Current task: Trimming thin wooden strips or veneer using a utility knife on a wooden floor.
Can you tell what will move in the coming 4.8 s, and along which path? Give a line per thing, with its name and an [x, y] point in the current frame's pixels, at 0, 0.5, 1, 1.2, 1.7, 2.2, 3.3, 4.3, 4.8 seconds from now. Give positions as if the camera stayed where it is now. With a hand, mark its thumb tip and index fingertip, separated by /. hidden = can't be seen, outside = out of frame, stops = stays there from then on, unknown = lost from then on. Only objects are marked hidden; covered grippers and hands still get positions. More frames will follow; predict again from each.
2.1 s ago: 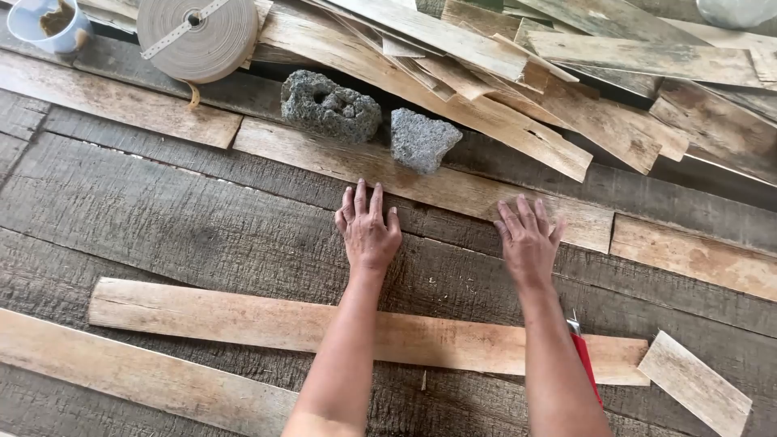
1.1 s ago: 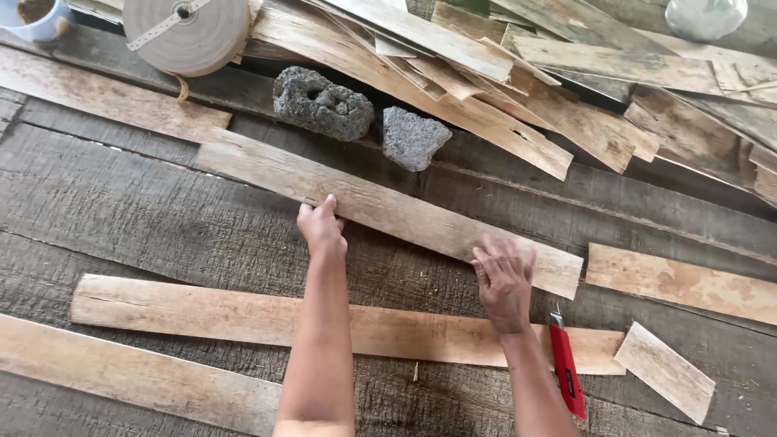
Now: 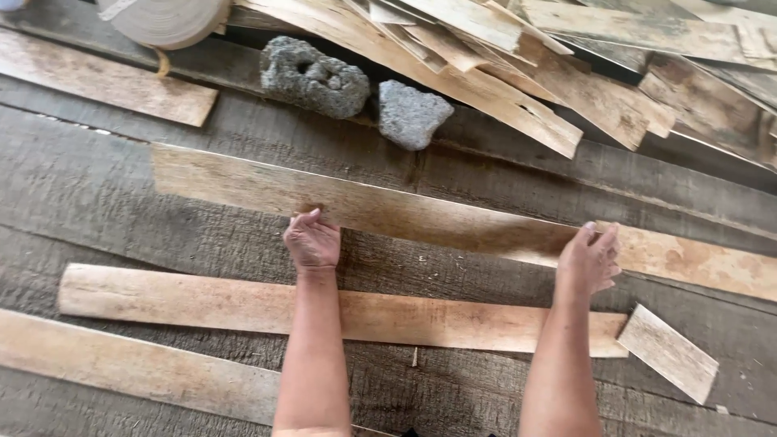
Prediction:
pale grainy veneer strip: [370, 209] [364, 202] [359, 202] [353, 199] [353, 196] [371, 185] [588, 188] [411, 166] [411, 168]
left hand: [313, 215]/[304, 200] [312, 211]/[301, 198] [306, 208]/[294, 196] [305, 210]/[292, 197] [301, 211]/[289, 196] [316, 198]/[301, 185] [273, 196]/[309, 177] [367, 187]/[343, 156] [368, 174]/[325, 153]
right hand: [592, 222]/[611, 227] [604, 216]/[623, 213] [608, 239]/[636, 238] [606, 230]/[647, 236] [603, 217]/[638, 216] [624, 203]/[632, 208] [426, 207]/[446, 196] [453, 195]/[436, 202] [550, 242]/[575, 234]

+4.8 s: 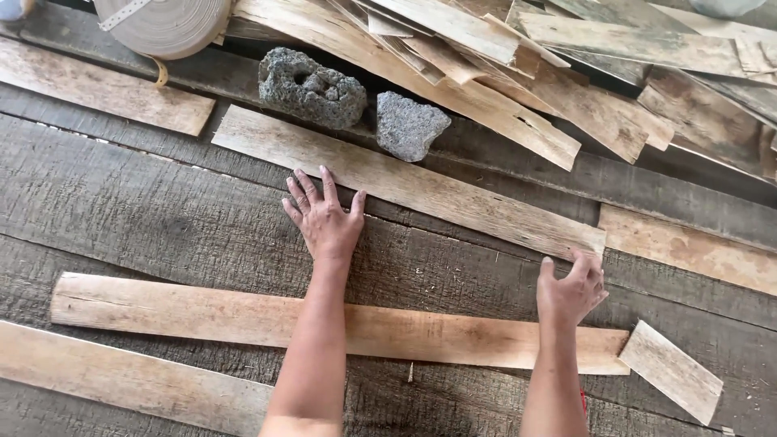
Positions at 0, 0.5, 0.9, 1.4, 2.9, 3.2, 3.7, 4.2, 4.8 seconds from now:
pale grainy veneer strip: [408, 185] [401, 179] [396, 171] [401, 169] [401, 169] [402, 168] [400, 172] stops
left hand: [365, 190]/[322, 168] [358, 189]/[322, 168] [363, 192]/[332, 169] [366, 191]/[335, 168] [367, 195]/[338, 169] [365, 193]/[337, 168] [361, 198]/[328, 171] stops
right hand: [546, 260]/[571, 252] [546, 252]/[570, 246] [556, 246]/[575, 243] [562, 242]/[577, 238] [586, 240]/[616, 245] [596, 240]/[611, 245] [561, 236]/[579, 225] [561, 243]/[574, 235] [399, 309]/[415, 291]

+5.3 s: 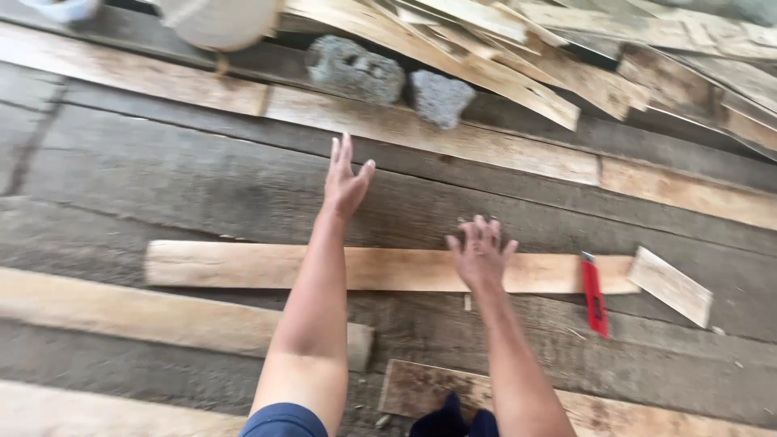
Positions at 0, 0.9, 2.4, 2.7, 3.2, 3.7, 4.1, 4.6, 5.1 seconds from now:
long peach-colored veneer strip: [391, 269] [391, 269] [391, 269] [391, 269] [391, 269] [405, 282] [402, 281] [411, 272] [411, 272]
red utility knife: [592, 295] [592, 295] [592, 295] [592, 295] [592, 295] [630, 309] [630, 378] [548, 404] [542, 398]
long tan veneer strip with gray end: [134, 313] [134, 313] [134, 313] [134, 313] [134, 313] [134, 313] [134, 313] [134, 313] [143, 327]
dark-speckled veneer strip: [595, 415] [595, 415] [595, 415] [595, 415] [595, 415] [595, 415] [595, 415] [595, 415] [640, 434]
left hand: [372, 167]/[346, 134] [194, 76]/[159, 56] [189, 91]/[153, 61] [331, 221]/[329, 192] [396, 300]/[396, 259] [484, 313]/[486, 258] [486, 286]/[494, 259] [424, 342]/[425, 311] [365, 367]/[369, 332]
right hand: [451, 239]/[462, 232] [272, 99]/[288, 85] [377, 237]/[389, 219] [413, 267]/[424, 252] [572, 318]/[589, 308] [608, 330]/[635, 313] [601, 374]/[612, 372] [552, 425]/[554, 399] [556, 431]/[551, 395]

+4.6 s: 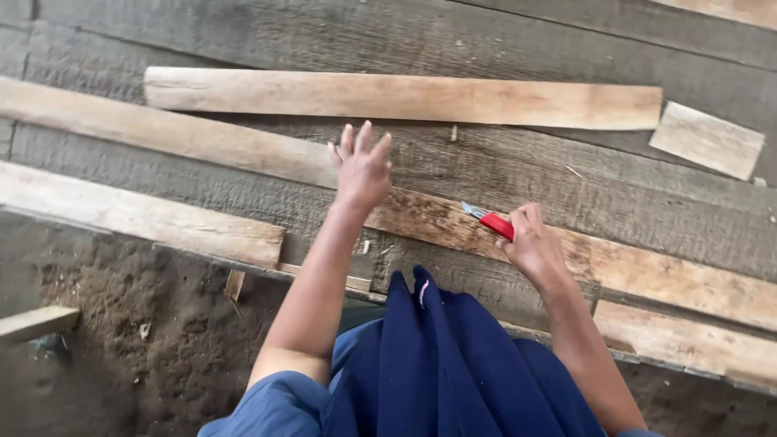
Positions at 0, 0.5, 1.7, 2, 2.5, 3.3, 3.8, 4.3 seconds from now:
red utility knife: [497, 225] [498, 223] [520, 212] [507, 226] [501, 232] [494, 225] [490, 229] [354, 282]
long tan veneer strip with gray end: [152, 130] [155, 141] [134, 138] stops
dark-speckled veneer strip: [583, 257] [598, 269] [543, 250] [523, 260] [522, 261] [509, 263] [503, 263] [497, 270]
left hand: [387, 167]/[388, 138] [338, 188]/[341, 159] [261, 209]/[265, 192] [247, 232]/[257, 213] [265, 232]/[267, 221] [282, 237]/[279, 218] [282, 236]/[280, 216] [276, 234]/[274, 216]
right hand: [502, 246]/[509, 226] [507, 254]/[510, 226] [502, 237]/[512, 223] [492, 250]/[500, 236] [484, 255]/[493, 242] [481, 244]/[492, 235] [480, 247]/[492, 238] [359, 284]/[356, 270]

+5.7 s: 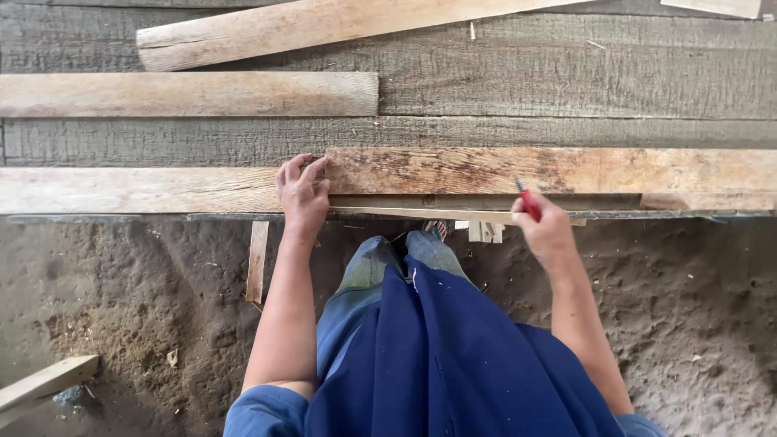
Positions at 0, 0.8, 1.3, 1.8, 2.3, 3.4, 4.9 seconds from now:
red utility knife: [531, 205] [670, 214] [732, 218] outside outside outside [682, 187]
dark-speckled veneer strip: [552, 170] [619, 166] [619, 166] [619, 166] [619, 166] [619, 166] [617, 186]
thin narrow wood sliver: [443, 215] [532, 221] [641, 212] outside outside hidden hidden
left hand: [330, 184]/[327, 162] [436, 176]/[451, 159] [673, 213]/[671, 207] outside outside outside [638, 179]/[635, 155]
right hand: [509, 217]/[509, 214] [653, 233]/[652, 227] [719, 232]/[715, 222] outside outside outside [684, 210]/[683, 161]

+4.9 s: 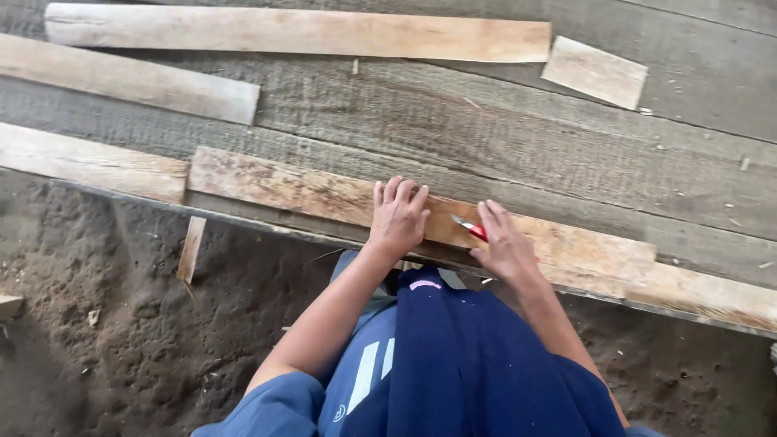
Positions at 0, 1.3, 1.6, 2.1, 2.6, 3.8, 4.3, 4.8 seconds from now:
red utility knife: [476, 231] [489, 234] [488, 235] [487, 236] [495, 237] [554, 262] [517, 240] [512, 232]
dark-speckled veneer strip: [427, 218] [430, 217] [427, 216] [429, 217] [424, 223] [404, 211] [398, 214] [397, 212]
left hand: [427, 214]/[426, 188] [412, 221]/[410, 193] [410, 220]/[409, 192] [289, 168]/[264, 140] [231, 184]/[198, 172] [499, 247]/[498, 193] [493, 236]/[489, 190] [488, 240]/[490, 191]
right hand: [475, 254]/[481, 204] [479, 258]/[487, 208] [479, 257]/[487, 210] [476, 259]/[484, 208] [481, 264]/[492, 216] [548, 253]/[553, 248] [509, 230]/[517, 233] [506, 227]/[515, 231]

